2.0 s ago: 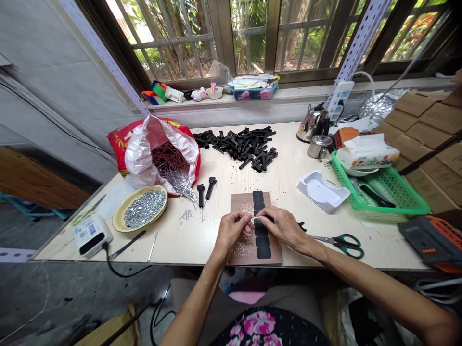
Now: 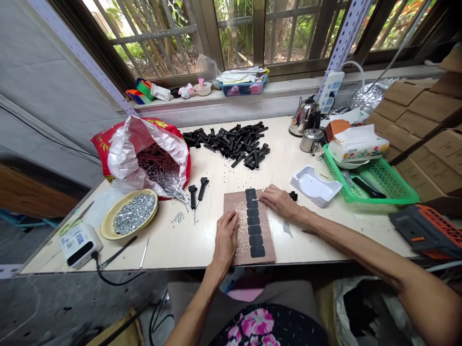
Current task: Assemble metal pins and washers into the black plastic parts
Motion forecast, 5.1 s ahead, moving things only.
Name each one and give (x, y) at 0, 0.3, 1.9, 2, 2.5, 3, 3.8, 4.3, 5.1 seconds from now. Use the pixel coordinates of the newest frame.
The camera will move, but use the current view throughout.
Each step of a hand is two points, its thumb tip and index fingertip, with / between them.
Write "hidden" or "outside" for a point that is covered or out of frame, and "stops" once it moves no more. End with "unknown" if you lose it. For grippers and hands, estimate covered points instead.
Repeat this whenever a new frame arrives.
black plastic part with pin: (202, 188) (202, 188) hidden (203, 188) (228, 191) (240, 200) hidden hidden hidden
left hand: (237, 225)/(241, 215) (238, 225)/(242, 215) (174, 234)/(179, 230) (168, 234)/(171, 231) (171, 233)/(175, 232) (173, 232)/(177, 232) (181, 229)/(188, 226) (191, 227)/(197, 224) (210, 223)/(215, 224)

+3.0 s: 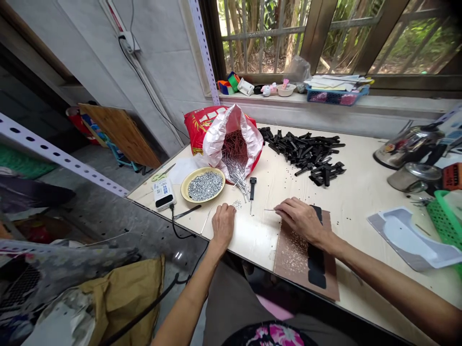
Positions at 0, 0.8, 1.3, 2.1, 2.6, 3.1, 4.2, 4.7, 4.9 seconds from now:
black plastic part with pin: (307, 209) hidden hidden hidden (369, 227) (361, 235) (453, 303) hidden hidden
left hand: (234, 211)/(235, 212) (259, 214)/(259, 214) (267, 217)/(268, 215) (285, 220)/(284, 223) (300, 234)/(295, 219) (296, 232)/(295, 219) (298, 233)/(297, 221) (292, 235)/(297, 225) (292, 235)/(297, 225)
right hand: (280, 212)/(276, 211) (274, 220)/(265, 215) (282, 221)/(279, 222) (297, 227)/(293, 227) (331, 221)/(326, 223) (327, 232)/(321, 234) (383, 265)/(369, 262) unknown

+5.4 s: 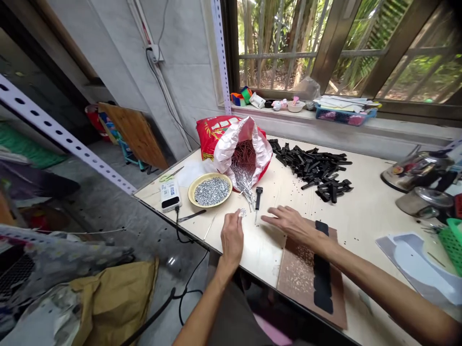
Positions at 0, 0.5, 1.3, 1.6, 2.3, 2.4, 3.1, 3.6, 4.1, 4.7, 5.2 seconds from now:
black plastic part with pin: (258, 199) (254, 207) hidden hidden hidden hidden (338, 262) (344, 254) (342, 260) (348, 258) (351, 265)
left hand: (241, 218)/(243, 209) (236, 213)/(237, 215) (268, 220)/(265, 219) (273, 222)/(270, 221) (281, 224)/(279, 220) (282, 226)/(280, 223) (293, 230)/(287, 229) (298, 231)/(290, 232) (299, 229)/(292, 230) (303, 233)/(295, 235) (308, 235)/(301, 235)
right hand: (279, 218)/(265, 220) (257, 208)/(251, 207) (282, 226)/(277, 224) (286, 228)/(284, 230) (292, 231)/(287, 231) (293, 232)/(288, 232) (297, 236)/(297, 238) (305, 237)/(303, 243) (305, 237)/(303, 239) (310, 240)/(309, 242) (312, 241)/(312, 243)

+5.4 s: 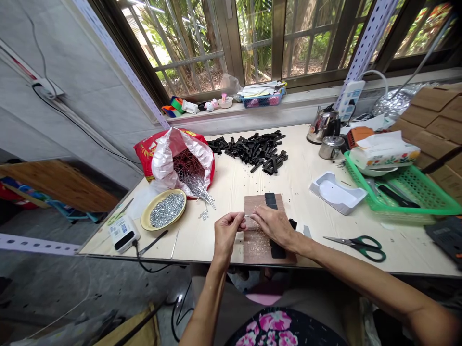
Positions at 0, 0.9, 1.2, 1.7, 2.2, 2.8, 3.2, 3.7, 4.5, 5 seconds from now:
black plastic part with pin: (291, 223) (314, 205) (309, 219) (311, 197) (346, 222) hidden hidden hidden hidden hidden
bunch of black plastic parts: hidden hidden hidden hidden hidden hidden (269, 163) (239, 187) (234, 186) (231, 186)
black plastic part: hidden hidden hidden hidden hidden hidden hidden hidden (273, 160) (257, 167)
left hand: (245, 214)/(245, 216) (252, 212)/(247, 206) stops
right hand: (253, 216)/(255, 219) (277, 203)/(276, 204) (278, 216)/(276, 222) (282, 209)/(279, 215) (306, 227)/(302, 231) (352, 234)/(343, 235) (271, 159)/(274, 163) (253, 186)/(247, 172) (239, 184)/(239, 177) (263, 175)/(262, 173)

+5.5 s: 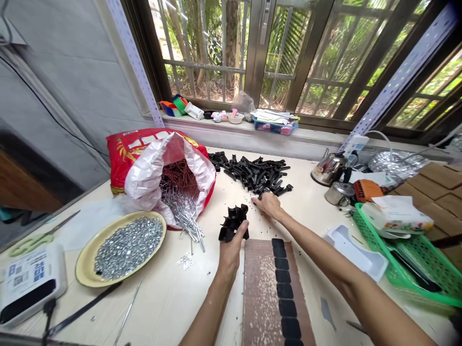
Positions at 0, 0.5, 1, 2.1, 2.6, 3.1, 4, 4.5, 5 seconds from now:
bunch of black plastic parts: (234, 223) (230, 228) (213, 251) (181, 285) (181, 289) (197, 291) (176, 295) (164, 285) (190, 281)
black plastic part: (258, 196) (251, 218) hidden hidden hidden hidden hidden hidden hidden
metal pin: hidden hidden hidden (181, 344) (181, 344) (209, 282) hidden hidden hidden
metal pin: hidden hidden hidden hidden hidden hidden hidden (218, 229) (176, 282)
left hand: (246, 223)/(241, 216) (241, 223)/(235, 217) (230, 260)/(223, 250) (202, 289)/(200, 279) (200, 293)/(194, 283) (208, 300)/(199, 287) (195, 309)/(189, 293) (179, 297)/(169, 284) (202, 297)/(197, 277)
right hand: (256, 197)/(261, 202) (255, 235)/(253, 220) (230, 279)/(219, 267) (209, 253)/(215, 218) (213, 268)/(211, 269) (230, 258)/(226, 234) (204, 234)/(203, 234) (217, 221)/(215, 220) (190, 266)/(191, 255)

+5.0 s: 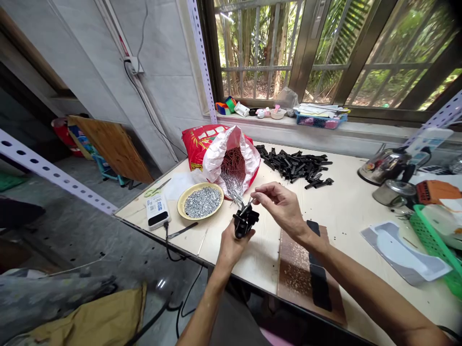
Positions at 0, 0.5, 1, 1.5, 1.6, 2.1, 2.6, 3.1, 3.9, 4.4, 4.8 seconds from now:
bunch of black plastic parts: (245, 221) (223, 219) (219, 223) (238, 218) (238, 218) (225, 218) (247, 215) (252, 215) (265, 216) (280, 217) (277, 217)
left hand: (253, 232)/(248, 220) (237, 226)/(232, 223) (236, 225)/(232, 223) (254, 223)/(248, 218) (254, 223)/(247, 217) (242, 221)/(235, 217) (259, 226)/(252, 221) (269, 219)/(262, 217) (268, 202)/(265, 213) (278, 222)/(271, 211) (278, 247)/(278, 262)
right hand: (256, 197)/(255, 194) (238, 196)/(235, 195) (235, 194)/(234, 192) (249, 199)/(248, 195) (249, 199)/(245, 196) (257, 204)/(256, 207) (269, 196)/(266, 200) (275, 190)/(266, 180) (266, 213)/(269, 224) (285, 205)/(283, 213) (289, 246)/(276, 239)

